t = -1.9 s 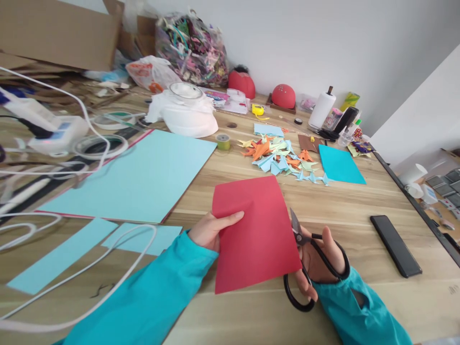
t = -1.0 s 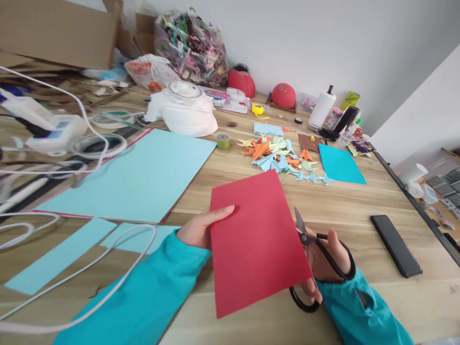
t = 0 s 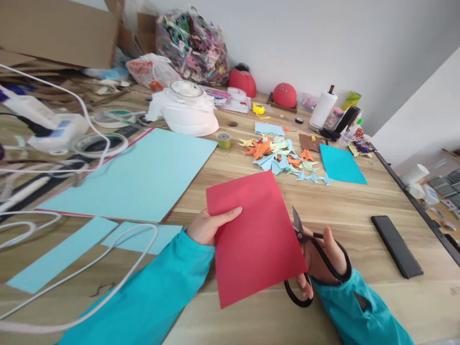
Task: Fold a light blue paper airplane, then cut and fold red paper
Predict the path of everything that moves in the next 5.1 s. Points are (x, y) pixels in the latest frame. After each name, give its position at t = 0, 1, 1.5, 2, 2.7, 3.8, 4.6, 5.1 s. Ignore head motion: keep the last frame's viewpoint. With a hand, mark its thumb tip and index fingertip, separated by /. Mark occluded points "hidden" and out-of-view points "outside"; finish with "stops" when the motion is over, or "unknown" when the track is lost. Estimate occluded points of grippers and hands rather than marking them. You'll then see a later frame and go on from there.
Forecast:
red paper sheet: (254, 237) (256, 237) (259, 248) (261, 250) (261, 248) (259, 244) (259, 247) (264, 263)
black-handled scissors: (308, 250) (311, 244) (309, 249) (311, 247) (311, 247) (310, 244) (312, 241) (313, 242)
left hand: (246, 207)/(242, 197) (247, 209)/(243, 197) (251, 213)/(250, 204) (253, 214)/(251, 206) (249, 212)/(249, 205) (250, 212)/(248, 202) (250, 213)/(248, 203) (250, 215)/(254, 211)
right hand: (323, 220)/(278, 225) (328, 218)/(283, 220) (326, 219)/(284, 223) (325, 220)/(289, 215) (326, 223)/(290, 214) (323, 218)/(289, 212) (327, 217)/(290, 212) (325, 218)/(286, 218)

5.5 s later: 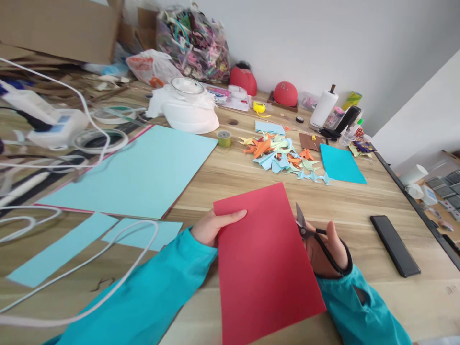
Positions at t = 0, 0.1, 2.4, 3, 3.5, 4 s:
red paper sheet: (264, 264) (264, 263) (264, 273) stops
left hand: (251, 212)/(253, 205) (251, 211)/(252, 204) (257, 219)/(258, 212) stops

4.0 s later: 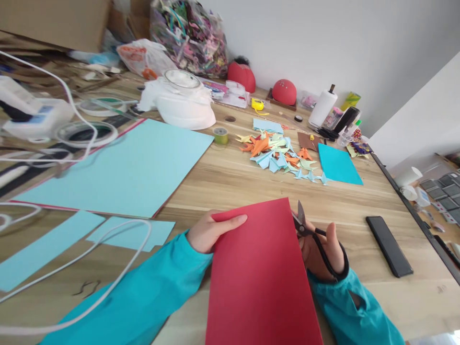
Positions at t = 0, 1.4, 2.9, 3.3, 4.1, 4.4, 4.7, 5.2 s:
red paper sheet: (259, 278) (260, 276) (260, 241) (261, 221) (273, 230) (271, 236) (266, 231) (266, 229)
black-handled scissors: hidden (311, 239) (331, 218) stops
left hand: (252, 216)/(252, 215) (255, 223)/(256, 219) (249, 200)/(246, 193) (246, 197)/(242, 197) unknown

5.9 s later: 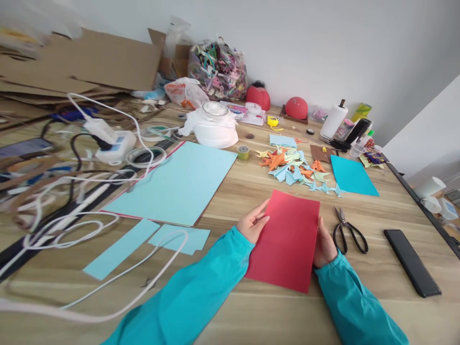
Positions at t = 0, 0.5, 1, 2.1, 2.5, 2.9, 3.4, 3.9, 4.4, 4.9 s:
red paper sheet: (285, 239) (285, 240) (285, 239) (296, 227) (304, 223) (301, 225) (296, 240) (292, 240) (288, 234) (291, 236)
red paper sheet: hidden hidden hidden (259, 232) (238, 201) (239, 197) (234, 202) stops
left hand: (271, 216)/(269, 200) (272, 215)/(270, 200) (272, 216)/(271, 202) (259, 221)/(269, 202) (222, 198)/(234, 180) (255, 224)/(254, 204) (282, 231)/(279, 201) (279, 243)/(287, 230) (274, 230)/(277, 219) (280, 239)/(281, 225)
right hand: (317, 216)/(300, 215) (316, 216)/(301, 217) (316, 216)/(300, 216) (313, 221)/(311, 215) (321, 218)/(320, 212) (321, 218)/(319, 212) (317, 222)/(314, 218) (312, 224)/(316, 206) (306, 236)/(305, 218) (307, 239)/(307, 226)

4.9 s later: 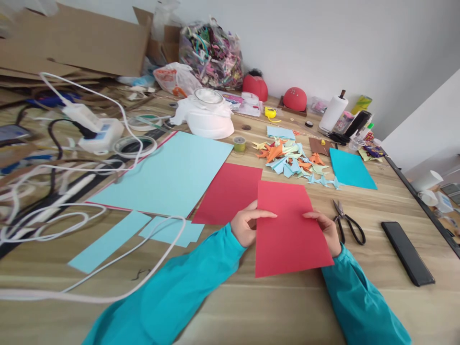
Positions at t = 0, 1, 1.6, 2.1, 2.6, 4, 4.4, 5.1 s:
red paper sheet: (289, 228) (284, 210) (284, 225) (284, 227) stops
left hand: (277, 231)/(278, 217) (272, 216)/(262, 190) (273, 216)/(271, 211) (273, 217)/(269, 216) (273, 217)/(269, 217) (269, 212)/(268, 220) (268, 211)/(268, 220) (268, 213)/(269, 213)
right hand: (304, 231)/(305, 218) (298, 228)/(297, 218) (306, 219)/(310, 209) (303, 220)/(302, 220) (306, 217)/(304, 219) (309, 217)/(305, 216) (309, 217)/(305, 216) (310, 216)/(309, 215)

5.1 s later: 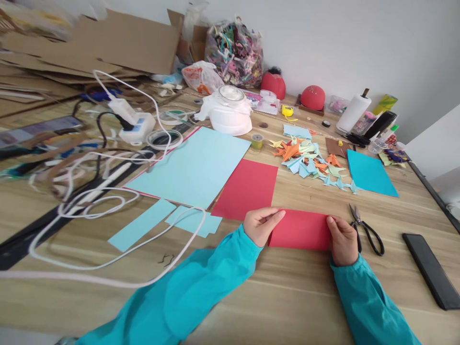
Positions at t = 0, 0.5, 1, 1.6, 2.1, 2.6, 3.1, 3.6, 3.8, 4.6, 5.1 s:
red paper sheet: (301, 230) (298, 230) (297, 230) (296, 234) (298, 252) (299, 255) (306, 253) (305, 252) (307, 251) (309, 241) (310, 240)
left hand: (285, 213)/(285, 212) (283, 210)/(282, 210) (282, 208)/(279, 207) (281, 209)/(279, 210) (290, 222)/(289, 226) (289, 219)/(289, 222) (308, 276)/(307, 242) (305, 278)/(307, 240) (305, 273)/(307, 240) (283, 254)/(296, 240) (282, 249)/(292, 241)
right hand: (326, 219)/(324, 218) (325, 220)/(321, 220) (324, 220)/(319, 220) (322, 222)/(320, 222) (310, 233)/(308, 236) (309, 232)/(309, 238) (311, 230)/(308, 234) (310, 229)/(307, 234) (312, 228)/(308, 234) (316, 225)/(307, 224) (317, 225)/(307, 224)

